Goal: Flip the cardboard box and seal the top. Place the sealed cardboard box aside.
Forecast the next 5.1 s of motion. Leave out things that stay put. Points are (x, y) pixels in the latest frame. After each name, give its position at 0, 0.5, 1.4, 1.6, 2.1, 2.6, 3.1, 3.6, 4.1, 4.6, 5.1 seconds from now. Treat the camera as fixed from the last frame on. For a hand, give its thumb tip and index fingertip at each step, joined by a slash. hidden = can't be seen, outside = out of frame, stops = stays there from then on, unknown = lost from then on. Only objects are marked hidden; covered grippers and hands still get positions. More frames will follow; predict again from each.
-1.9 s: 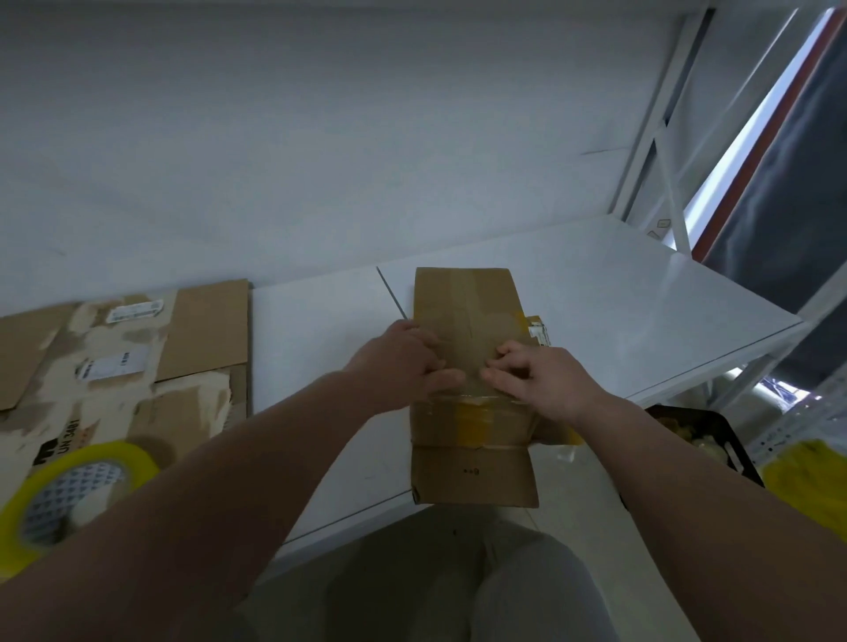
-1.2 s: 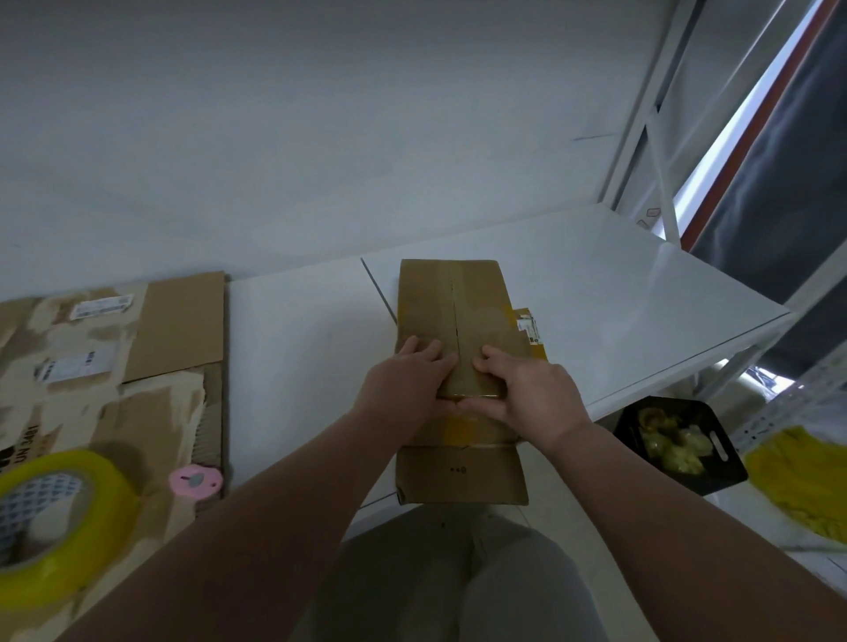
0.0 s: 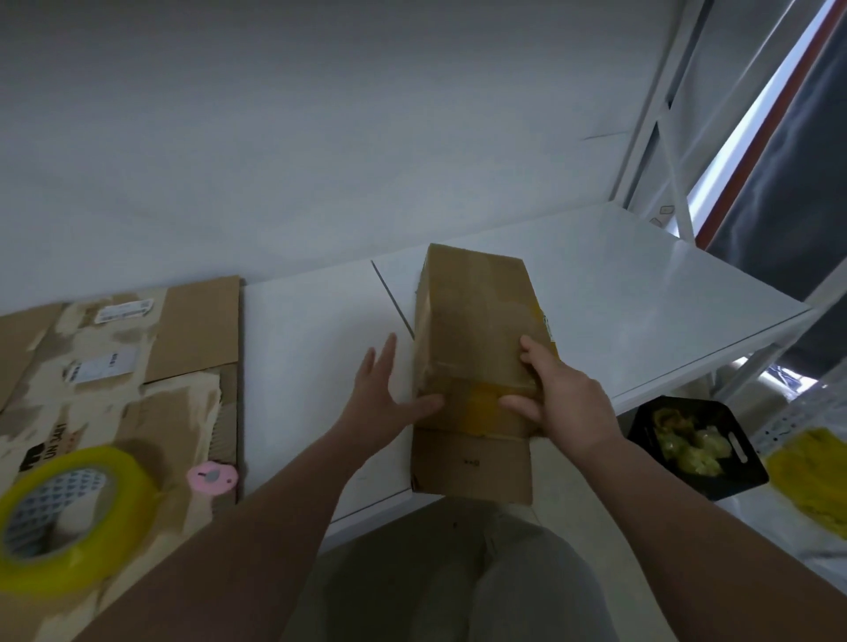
small brown cardboard box: (476, 357) (508, 325) (456, 334) (451, 345) (464, 324) (537, 260) (575, 204) (570, 213) stops
yellow tape roll: (66, 516) (66, 516) (66, 516) (66, 516) (66, 516) (66, 516) (66, 516) (66, 516) (82, 513) (70, 502) (303, 383)
small pink cutter: (212, 478) (212, 478) (212, 478) (212, 478) hidden hidden hidden hidden (191, 486) (194, 479) hidden
left hand: (445, 387)/(393, 331) (464, 332)/(467, 368) (412, 369)/(434, 289) (427, 398)/(460, 340) (371, 348)/(329, 306) (476, 267)/(431, 229) (517, 235)/(503, 215) (416, 280)/(420, 264) (123, 491)/(126, 453) (125, 502)/(110, 427) (297, 375)/(308, 351)
right hand: (496, 394)/(518, 334) (529, 367)/(568, 332) (497, 319)/(510, 289) (472, 384)/(436, 315) (477, 369)/(490, 330) (523, 297)/(510, 286) (583, 221)/(574, 222) (463, 283)/(453, 269) (192, 497)/(182, 476) (186, 470)/(216, 474) (328, 392)/(333, 388)

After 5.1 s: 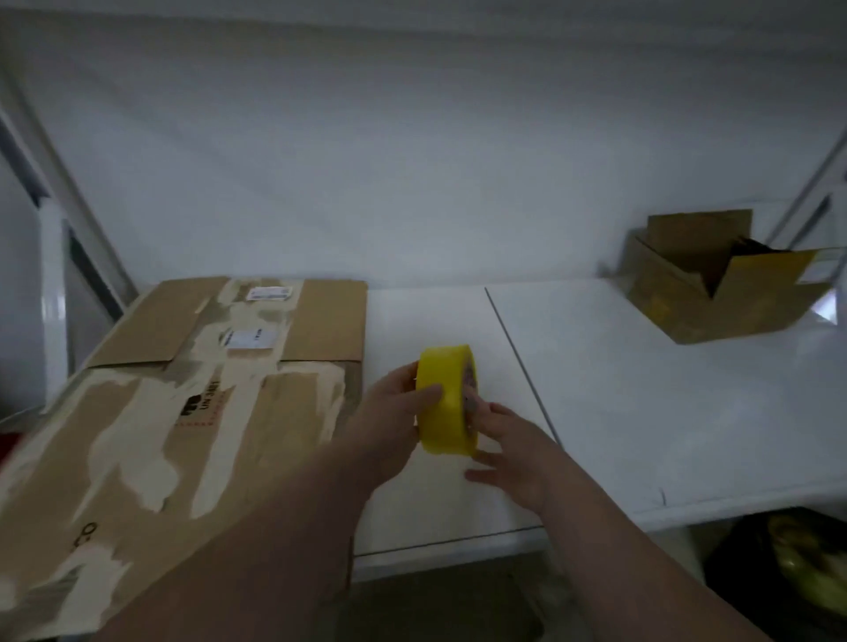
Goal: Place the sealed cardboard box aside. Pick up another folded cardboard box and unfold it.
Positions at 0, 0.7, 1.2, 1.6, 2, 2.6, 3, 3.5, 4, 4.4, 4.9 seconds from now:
large cardboard box with torn surface: (179, 437) (179, 437) (179, 437) (159, 443) (196, 291) (288, 201) (396, 212) (396, 294) (406, 309) (414, 316) (400, 317)
yellow tape roll: (447, 400) (629, 438) (648, 492) stops
left hand: (440, 390)/(453, 369) (495, 443)/(483, 416) (357, 472)/(330, 423) (245, 418)/(245, 409) (11, 201)/(68, 169) outside outside (89, 123)/(114, 119) (221, 292)/(282, 269) (292, 266)/(310, 290) (261, 332)/(258, 354)
right hand: (460, 412)/(461, 409) (602, 426)/(661, 452) (460, 430)/(472, 402) (391, 436)/(405, 406) (388, 351)/(413, 328) (433, 336)/(441, 334) (670, 138)/(671, 152) (707, 179)/(707, 126) (578, 218)/(563, 276) (582, 182)/(533, 236) (508, 173)/(502, 248)

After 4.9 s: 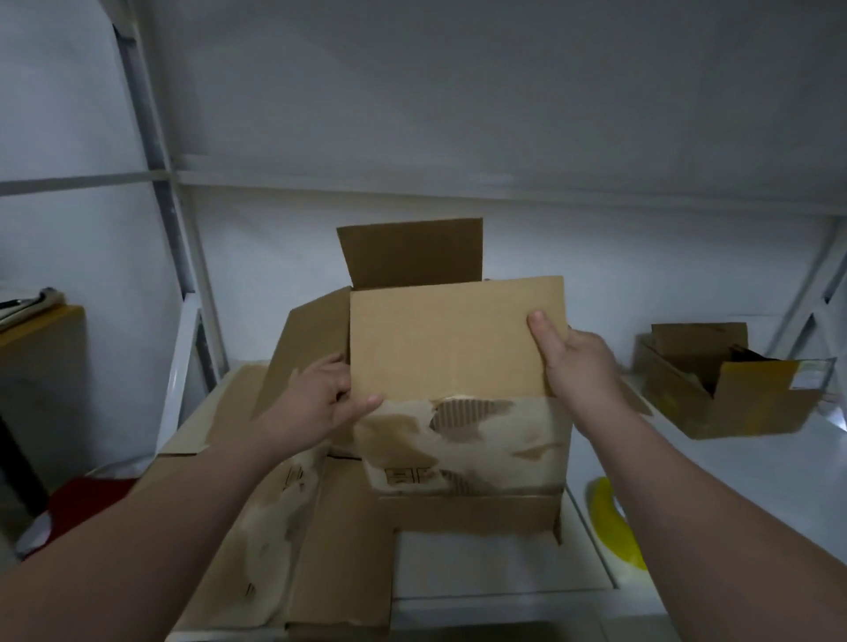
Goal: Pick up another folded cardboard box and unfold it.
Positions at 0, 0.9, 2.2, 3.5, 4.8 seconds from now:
large cardboard box with torn surface: (453, 394) (461, 484) (444, 469) (478, 481) (466, 440)
left hand: (380, 394)/(362, 412) (328, 454)/(335, 469) (412, 344)/(400, 289) (456, 529)/(436, 451) (430, 416)/(414, 369)
right hand: (536, 308)/(532, 350) (568, 384)/(557, 427) (494, 476)/(499, 500) (600, 453)/(633, 425) (517, 423)/(542, 406)

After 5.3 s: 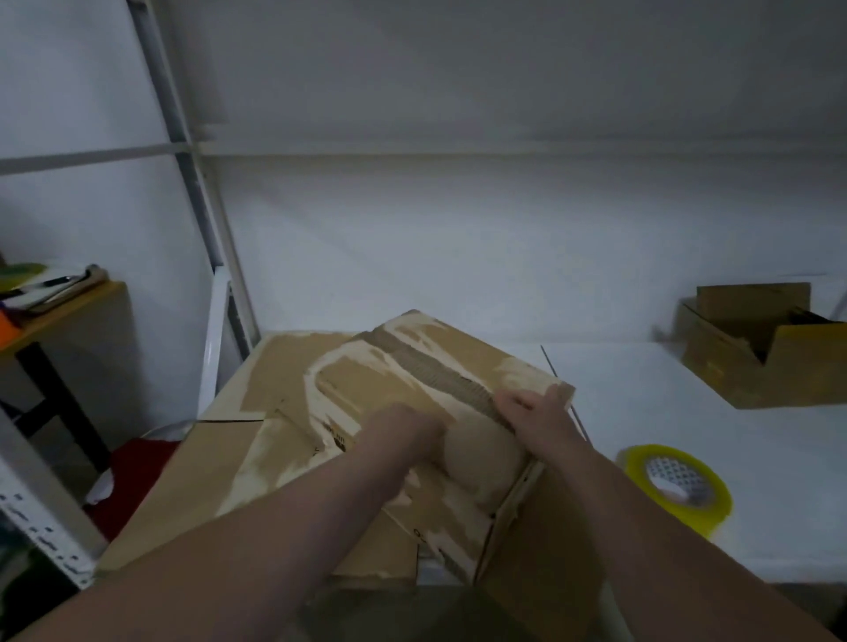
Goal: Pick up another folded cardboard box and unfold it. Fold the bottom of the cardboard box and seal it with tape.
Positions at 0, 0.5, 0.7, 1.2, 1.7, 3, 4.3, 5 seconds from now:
yellow tape roll: (675, 488) (675, 488) (675, 488) (675, 488) (675, 488) (478, 347) (443, 354) (422, 357)
left hand: (430, 427)/(425, 428) (363, 349)/(349, 337) (356, 356)/(342, 340) (477, 431)/(464, 380) (494, 480)/(492, 394) (444, 406)/(441, 379) (404, 327)/(401, 323) (402, 318)/(404, 315)
right hand: (489, 397)/(492, 393) (516, 402)/(526, 386) (526, 379)/(520, 365) (532, 386)/(536, 382) (578, 387)/(573, 388) (494, 328)/(478, 336) (462, 350)/(447, 340) (423, 356)/(425, 360)

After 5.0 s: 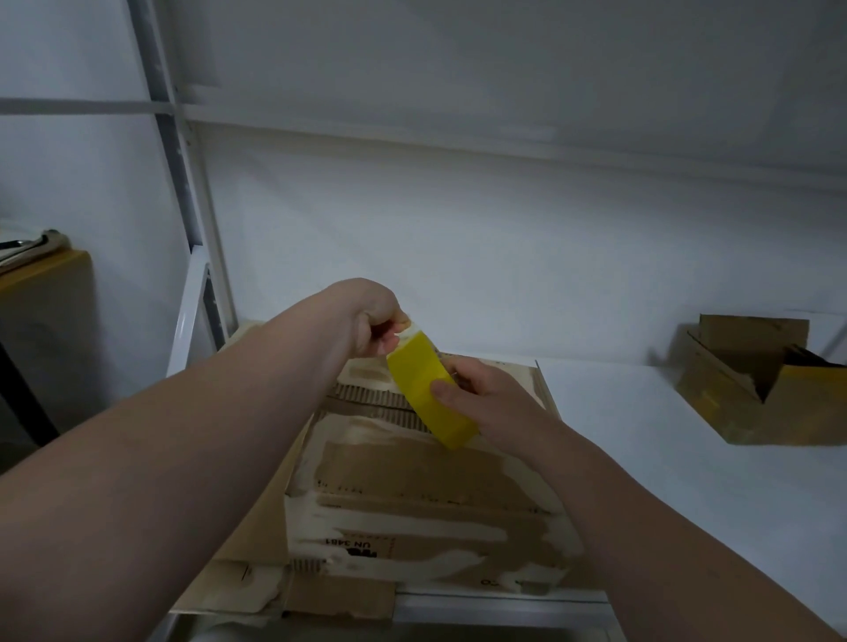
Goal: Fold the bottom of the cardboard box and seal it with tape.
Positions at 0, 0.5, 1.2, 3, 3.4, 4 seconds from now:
yellow tape roll: (431, 389) (412, 402) (407, 400) (384, 369) stops
left hand: (402, 330)/(406, 328) (387, 335)/(376, 343) (370, 350)/(370, 353) (284, 374)/(280, 370) (289, 399)/(282, 403) (309, 414)/(312, 428)
right hand: (427, 380)/(425, 380) (403, 397)/(412, 404) (398, 424)/(418, 406) (419, 361)/(408, 317) (413, 362)/(409, 318) (412, 369)/(418, 324)

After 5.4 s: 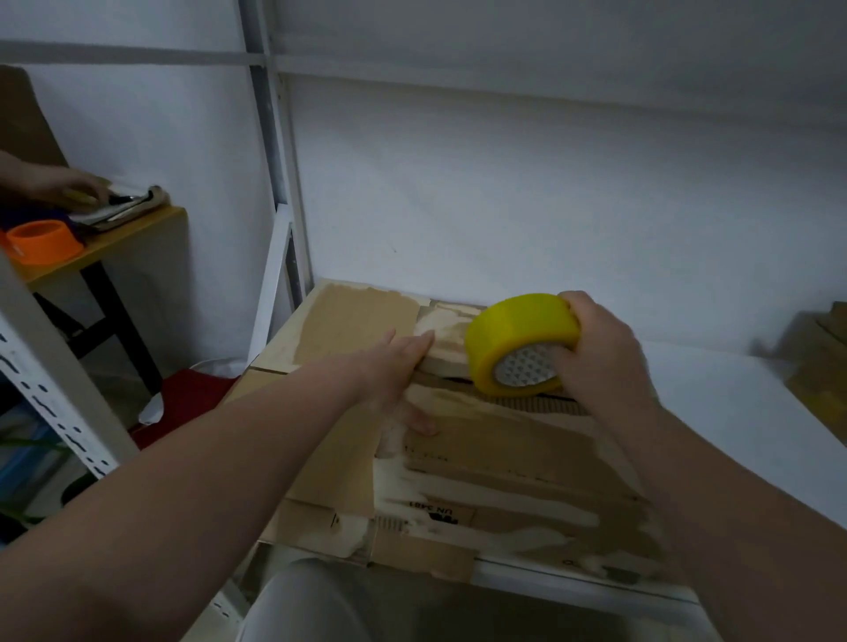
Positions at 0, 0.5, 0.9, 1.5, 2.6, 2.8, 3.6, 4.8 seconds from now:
large cardboard box with torn surface: (510, 450) (522, 447) (542, 447) (560, 448) (532, 427) (527, 427) (530, 427) (533, 417)
yellow tape roll: (523, 345) (565, 354) (626, 360) (696, 384) (727, 431) (739, 422) (704, 446) (707, 483)
left hand: (436, 429)/(433, 329) (503, 434)/(507, 339) (498, 431)/(497, 346) (563, 469)/(576, 352) (665, 457)/(637, 372) (681, 464)/(640, 380) (679, 462)/(648, 377) (702, 511)/(625, 421)
right hand: (554, 345)/(551, 304) (585, 363)/(597, 334) (649, 357)/(648, 312) (700, 386)/(701, 384) (770, 419)/(765, 401) (784, 415)/(778, 393) (742, 446)/(746, 420) (732, 490)/(765, 487)

